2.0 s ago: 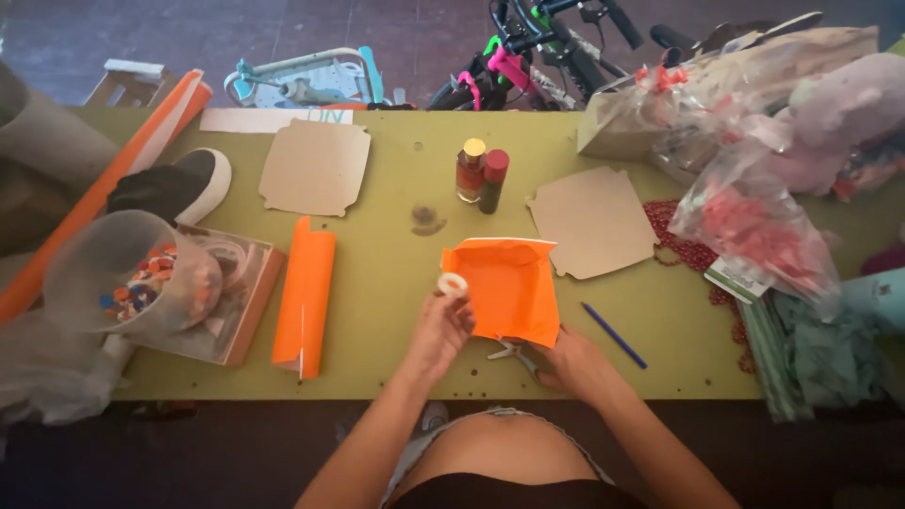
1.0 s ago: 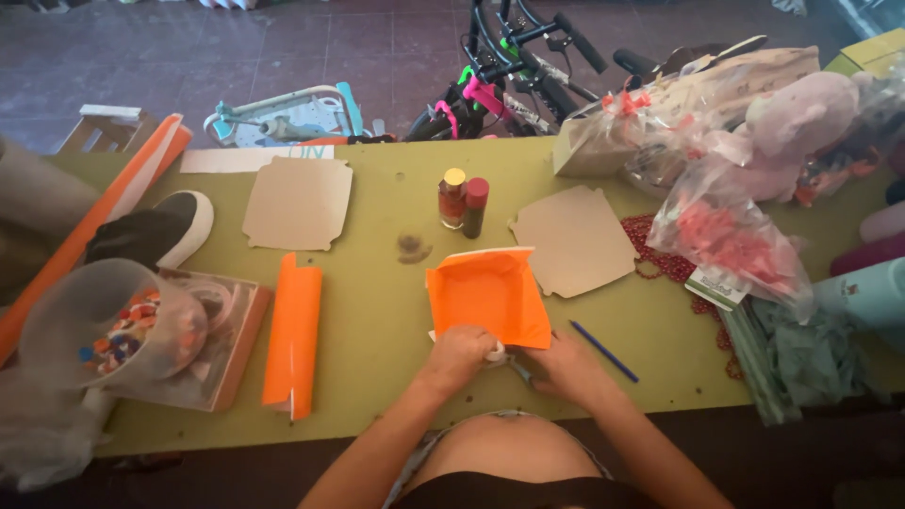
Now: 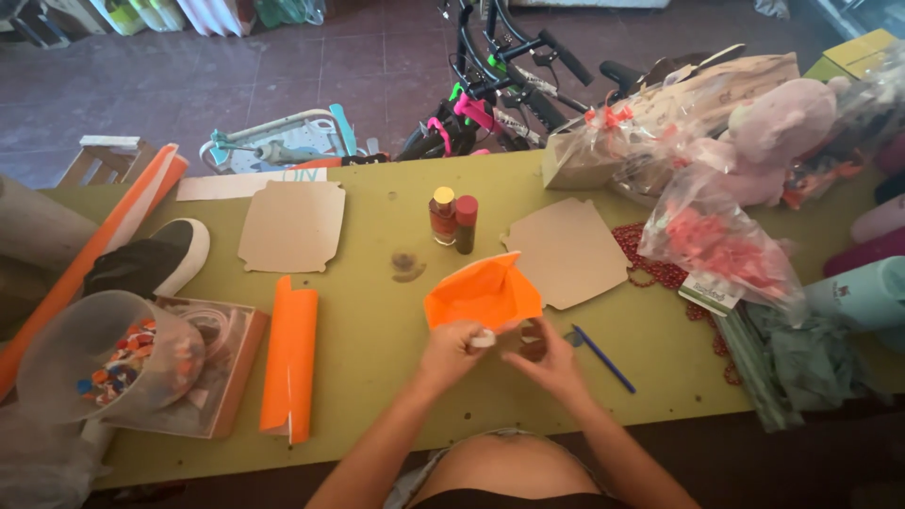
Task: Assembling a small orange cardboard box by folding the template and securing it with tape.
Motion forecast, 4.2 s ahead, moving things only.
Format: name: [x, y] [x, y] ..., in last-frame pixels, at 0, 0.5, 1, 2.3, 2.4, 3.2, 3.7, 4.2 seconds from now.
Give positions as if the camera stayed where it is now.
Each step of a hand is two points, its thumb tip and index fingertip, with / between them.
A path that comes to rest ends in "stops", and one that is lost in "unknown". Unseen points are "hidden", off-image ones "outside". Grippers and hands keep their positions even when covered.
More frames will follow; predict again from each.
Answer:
orange paper-lined cardboard box: [482, 298] [472, 312] [465, 316] [469, 314] [472, 310] [470, 301] stops
small white tape roll: [482, 339] [479, 363] [481, 366] [494, 370] [494, 366] [499, 360] [579, 363] [650, 383]
left hand: [488, 344]/[476, 349] [474, 361]/[474, 361] [479, 370]/[476, 367] [490, 356]/[486, 370] [488, 351]/[486, 366] [516, 389]/[496, 376] [565, 362]/[590, 375] [641, 395]/[632, 366]
right hand: [505, 359]/[528, 313] [528, 355]/[538, 321] [508, 359]/[504, 354] [495, 357]/[505, 356] [497, 355]/[506, 355] [538, 371]/[531, 336] [587, 392]/[610, 342] [646, 408]/[666, 360]

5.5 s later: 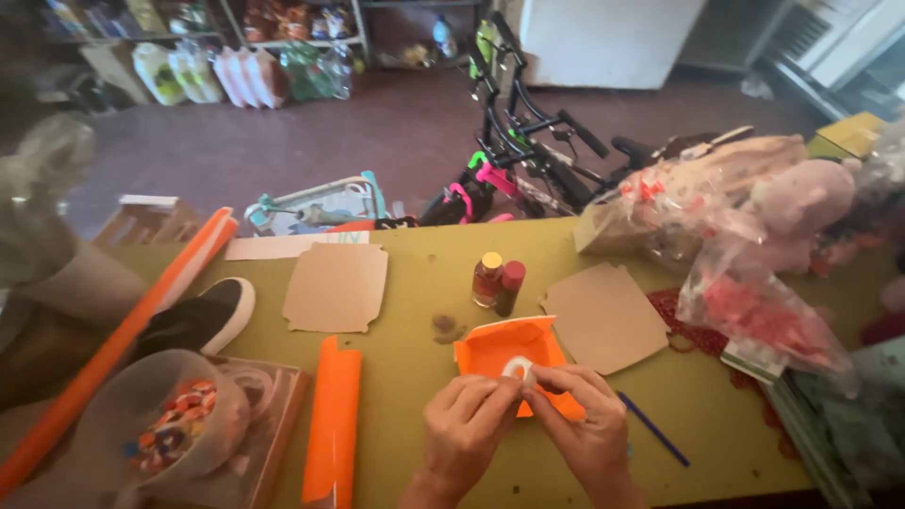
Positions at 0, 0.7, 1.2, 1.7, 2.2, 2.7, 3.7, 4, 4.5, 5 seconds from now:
small white tape roll: [518, 372] [535, 441] [538, 442] [541, 442] [534, 427] stops
left hand: [521, 384]/[516, 383] [544, 453]/[538, 426] [546, 446]/[544, 442] [540, 436]/[536, 434] [533, 404]/[530, 401] [532, 402]/[526, 395] [524, 414]/[529, 402] [524, 403]/[532, 385] [519, 397]/[527, 394] [517, 404]/[527, 400]
right hand: [529, 390]/[535, 373] [560, 448]/[561, 448] [551, 446]/[553, 442] [529, 467]/[543, 449] [532, 440]/[535, 440] [530, 431]/[533, 434] [527, 436]/[530, 440] [528, 435]/[530, 439] stops

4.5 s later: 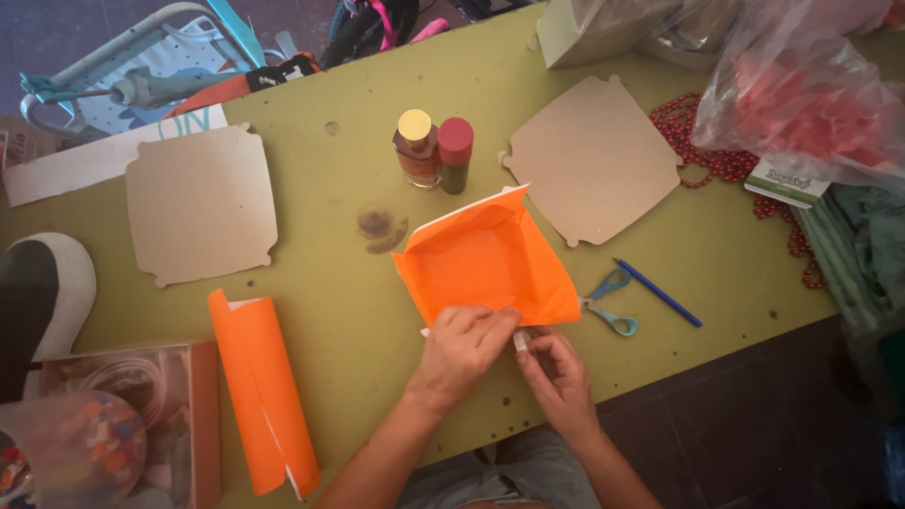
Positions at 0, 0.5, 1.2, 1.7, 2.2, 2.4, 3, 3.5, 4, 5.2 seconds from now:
orange paper-lined cardboard box: [482, 267] [485, 266] [482, 293] [477, 306] [474, 307] [483, 300] [531, 300] [534, 350] [541, 396] [636, 451]
small white tape roll: [520, 341] [523, 335] [564, 345] [548, 360] [550, 349] [568, 341] [599, 336] [597, 313] [577, 328] [567, 248]
left hand: [502, 318]/[513, 313] [502, 325]/[514, 320] [520, 357]/[493, 352] [495, 349]/[470, 351] [493, 346]/[455, 353] [498, 345]/[462, 353] [537, 327]/[490, 328] [558, 346]/[503, 314] [569, 362]/[549, 340] [558, 340]/[613, 288]
right hand: [522, 355]/[526, 359] [530, 353]/[530, 353] [536, 340]/[574, 364] [527, 375]/[548, 377] [526, 363]/[548, 372] [540, 351]/[567, 361] [578, 358]/[609, 352] [600, 336]/[607, 285] [587, 350]/[587, 300] [615, 282]/[610, 274]

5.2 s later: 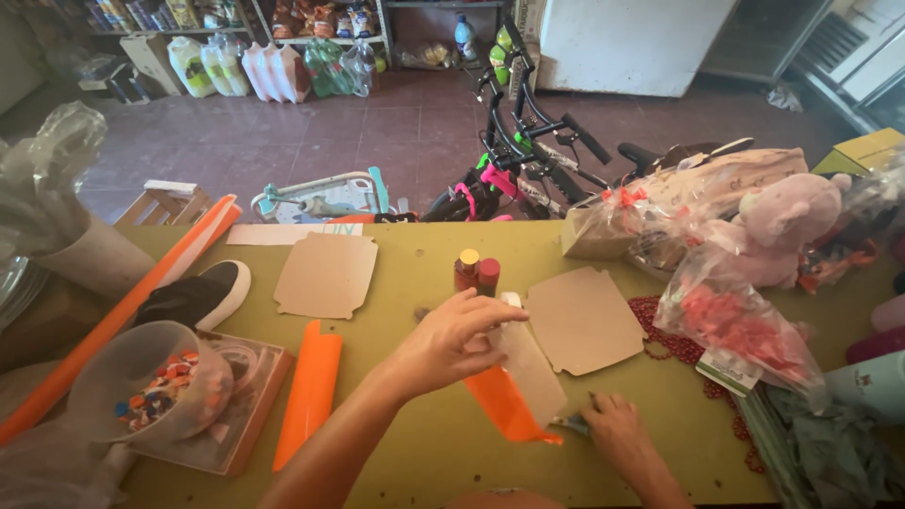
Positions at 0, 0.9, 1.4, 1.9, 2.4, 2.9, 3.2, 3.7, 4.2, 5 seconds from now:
orange paper-lined cardboard box: [515, 382] [501, 431] [475, 416] [546, 373] [519, 365] stops
small white tape roll: [511, 301] [517, 336] [503, 308] [509, 330] [501, 349] [520, 366] [532, 377] [520, 389] [517, 386] [517, 401]
blue-handled scissors: [573, 424] [550, 389] [554, 378] [586, 394] [627, 400] [616, 397] [605, 394] stops
left hand: [501, 351]/[524, 319] [505, 383]/[530, 355] [495, 361]/[515, 323] [493, 365]/[501, 312] [492, 381]/[497, 332] [500, 399]/[511, 349] [511, 402]/[522, 371] [518, 396]/[513, 374] [517, 393]/[508, 373] [521, 406]/[503, 391]
right hand: [588, 423]/[586, 416] [573, 411]/[552, 380] [574, 397]/[562, 382] [597, 414]/[598, 407] [627, 401]/[629, 393] [567, 400]/[563, 377] [528, 403]/[533, 365] [529, 409]/[536, 376] [533, 406]/[537, 392] [538, 410]/[536, 404]

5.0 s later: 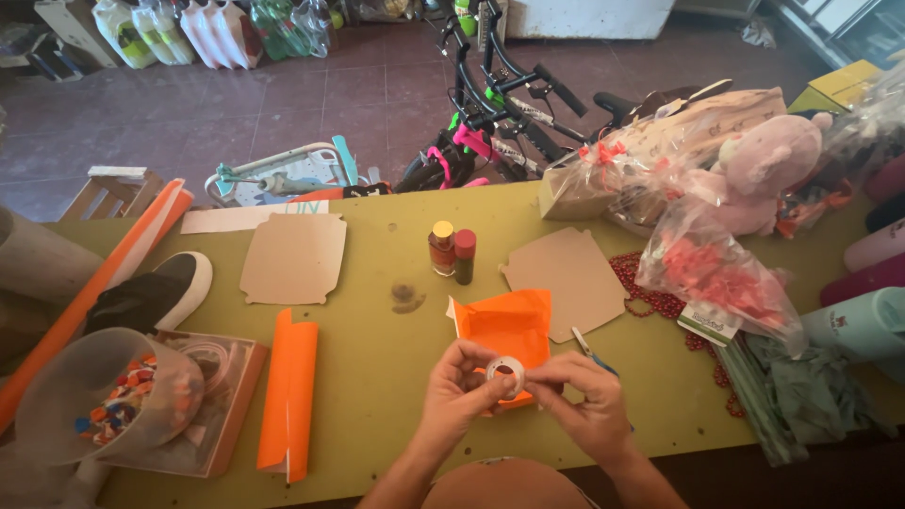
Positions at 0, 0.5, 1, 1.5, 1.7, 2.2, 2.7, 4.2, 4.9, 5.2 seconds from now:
small white tape roll: [505, 376] [503, 375] [503, 375] [507, 374] [507, 379] [506, 377] [506, 375] [497, 369] [493, 396] [470, 392]
left hand: [510, 380]/[490, 366] [508, 376]/[488, 366] [505, 373]/[488, 367] [509, 372]/[492, 364] [510, 376]/[490, 369] [507, 373]/[490, 367] [506, 369]/[489, 366] [501, 366]/[482, 356] [515, 411]/[478, 409] [490, 401]/[468, 414]
right hand: [527, 384]/[524, 378] [527, 386]/[530, 389] [517, 402]/[546, 386] [524, 401]/[556, 404] [521, 403]/[549, 405] [522, 405]/[541, 409] [523, 399]/[543, 400] [523, 381]/[520, 373] [533, 400]/[531, 402] [549, 402]/[545, 407]

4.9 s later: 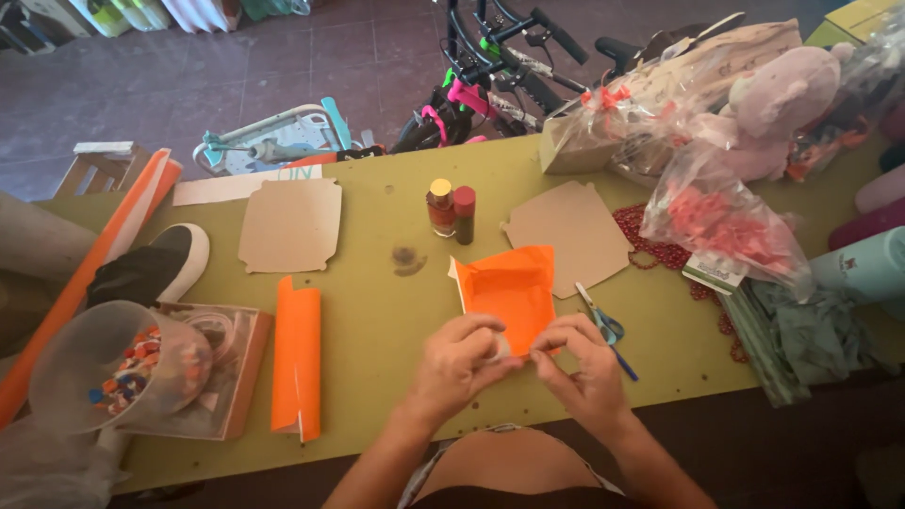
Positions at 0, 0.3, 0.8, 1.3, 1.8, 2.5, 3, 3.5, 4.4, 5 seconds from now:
small white tape roll: [496, 348] [474, 346] [456, 326] [444, 312] [442, 318] [439, 324] [435, 326] [434, 324] [432, 336] [442, 333]
left hand: [519, 361]/[482, 362] [494, 354]/[473, 367] [451, 339]/[452, 353] [477, 307]/[453, 321] [464, 312]/[440, 327] [463, 316]/[446, 327] [460, 318]/[442, 327] [456, 317]/[437, 324] [459, 328]/[434, 339] [463, 329]/[442, 334]
right hand: [537, 350]/[535, 352] [553, 352]/[549, 356] [511, 340]/[508, 321] [479, 314]/[494, 283] [464, 322]/[482, 294] [466, 333]/[480, 294] [479, 314]/[483, 305] [486, 306]/[484, 304] [478, 319]/[488, 323] [475, 327]/[483, 325]

